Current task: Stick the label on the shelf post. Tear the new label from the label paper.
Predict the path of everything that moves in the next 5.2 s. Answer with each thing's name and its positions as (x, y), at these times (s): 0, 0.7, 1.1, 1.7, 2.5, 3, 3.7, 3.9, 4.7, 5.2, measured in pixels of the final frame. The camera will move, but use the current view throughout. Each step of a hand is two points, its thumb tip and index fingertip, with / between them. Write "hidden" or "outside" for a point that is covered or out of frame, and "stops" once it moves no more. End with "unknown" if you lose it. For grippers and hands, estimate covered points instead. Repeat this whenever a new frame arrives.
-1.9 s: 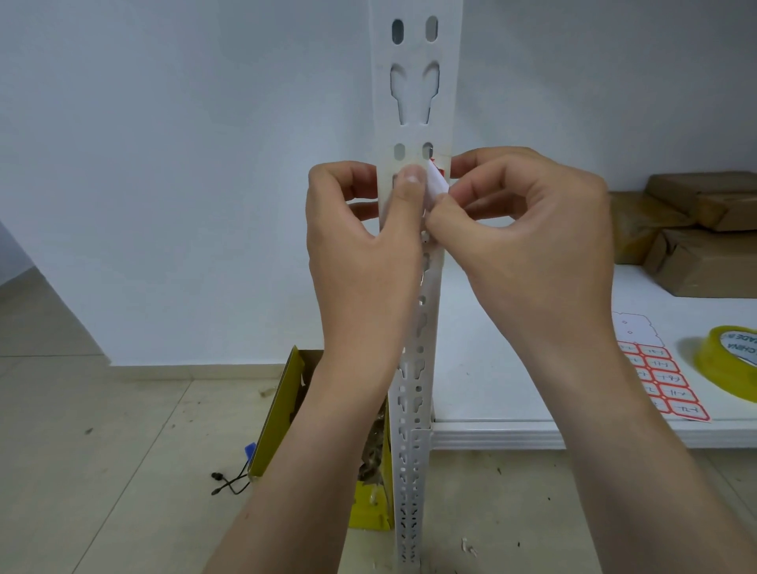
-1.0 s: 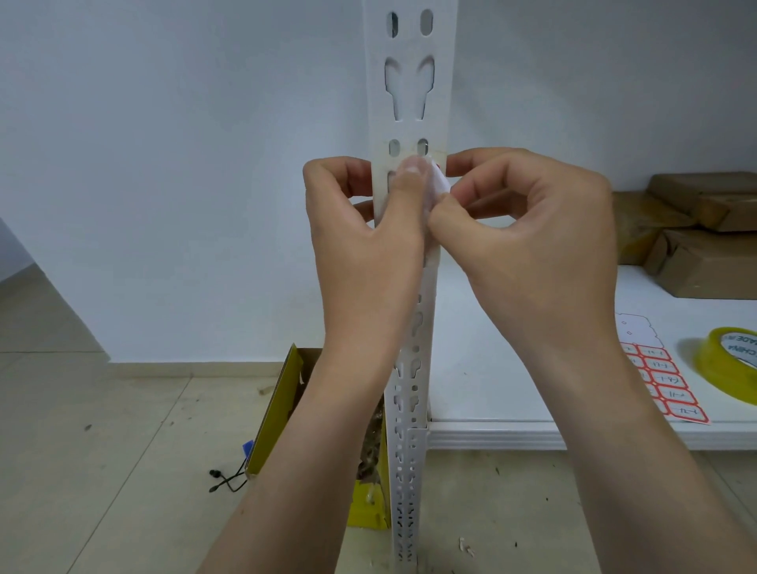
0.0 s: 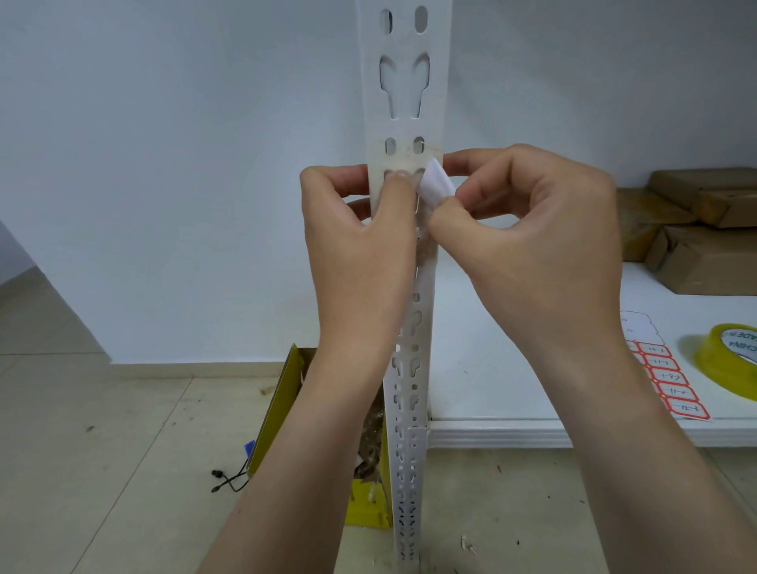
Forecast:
old white label with red border: (435, 182) (449, 184) (451, 187) (495, 202) (548, 360) (532, 396) hidden hidden hidden hidden
sheet of red-bordered labels: (660, 365) (660, 365) (660, 365) (660, 365) (660, 365) (660, 365) (650, 361) (653, 354) (614, 288) (619, 291)
red-bordered label marked 15-2: (629, 346) (629, 346) (629, 346) (629, 346) (629, 346) (629, 346) (630, 355) (625, 341) (603, 277) (625, 282)
left hand: (401, 162)/(379, 170) (420, 152)/(378, 165) (413, 163)/(376, 166) (417, 171)/(370, 173) (504, 318)/(550, 316) (519, 322)/(547, 325) (592, 341)/(616, 347) (583, 342)/(601, 347) (582, 287)/(585, 279) (617, 291)/(624, 291)
right hand: (437, 199)/(448, 211) (452, 201)/(466, 215) (450, 200)/(471, 216) (490, 218)/(513, 231) (546, 362)/(537, 356) (526, 393)/(522, 393) (622, 446)/(605, 384) (636, 382)/(628, 384) (641, 310)/(633, 301) (653, 297)/(656, 290)

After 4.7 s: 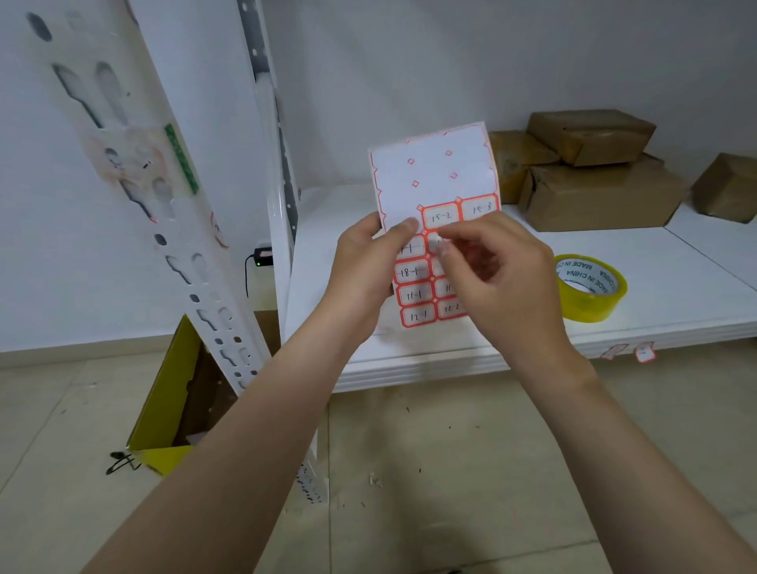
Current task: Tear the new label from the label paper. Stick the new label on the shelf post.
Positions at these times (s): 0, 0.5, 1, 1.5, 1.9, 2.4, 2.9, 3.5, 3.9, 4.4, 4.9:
sheet of red-bordered labels: (435, 222) (443, 225) (441, 236) (455, 239) (454, 231) (454, 239) (468, 276) (507, 287) stops
red-bordered label marked 15-2: (441, 214) (461, 217) (470, 221) (479, 225) (486, 224) (508, 221) (498, 218) (309, 128) (175, 84) (98, 61) (81, 84)
left hand: (407, 223)/(415, 216) (434, 224)/(447, 225) (445, 222)/(459, 234) (444, 223)/(456, 235) (432, 222)/(443, 235) (429, 227)/(438, 240) (437, 237)/(412, 236) (263, 76)/(296, 95) (108, 52)/(152, 61) (92, 88)/(81, 82) (17, 77)/(50, 81)
right hand: (445, 241)/(443, 232) (452, 226)/(463, 220) (469, 222)/(467, 225) (484, 222)/(481, 226) (505, 215)/(497, 224) (529, 216)/(522, 225) (513, 217)/(504, 225) (327, 105)/(322, 126) (171, 64)/(163, 88) (131, 100)/(70, 84) (91, 89)/(78, 86)

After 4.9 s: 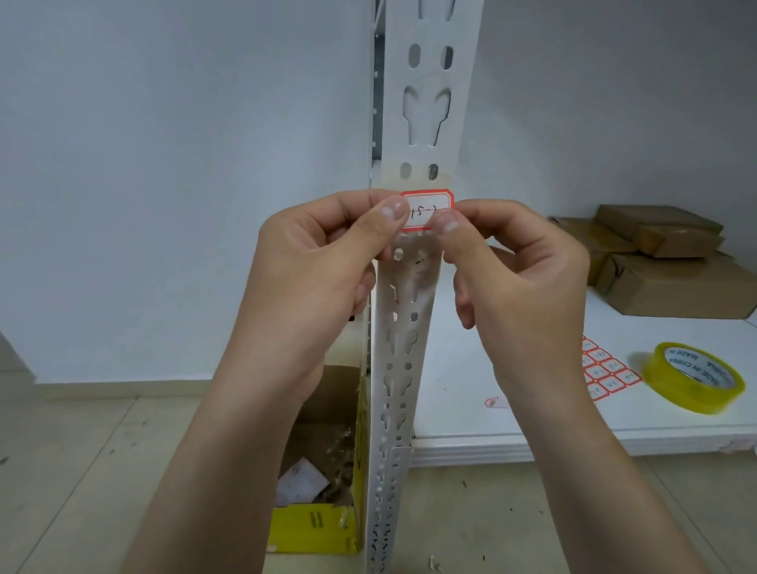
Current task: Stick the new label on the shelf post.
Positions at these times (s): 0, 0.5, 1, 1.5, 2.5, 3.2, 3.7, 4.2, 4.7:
red-bordered label marked 15-2: (426, 209) (430, 197) (419, 197) stops
left hand: (391, 204)/(411, 208) (394, 188)/(411, 185) (400, 182)/(401, 180) (409, 179)/(407, 172) (415, 171)/(400, 171) (397, 169)/(381, 154) (399, 197)/(381, 174) (393, 191)/(377, 179) (391, 173)/(385, 186)
right hand: (443, 216)/(440, 215) (449, 197)/(449, 199) (439, 189)/(441, 197) (438, 182)/(443, 194) (433, 173)/(447, 208) (446, 171)/(453, 167) (439, 201)/(452, 168) (444, 196)/(446, 182) (443, 193)/(449, 176)

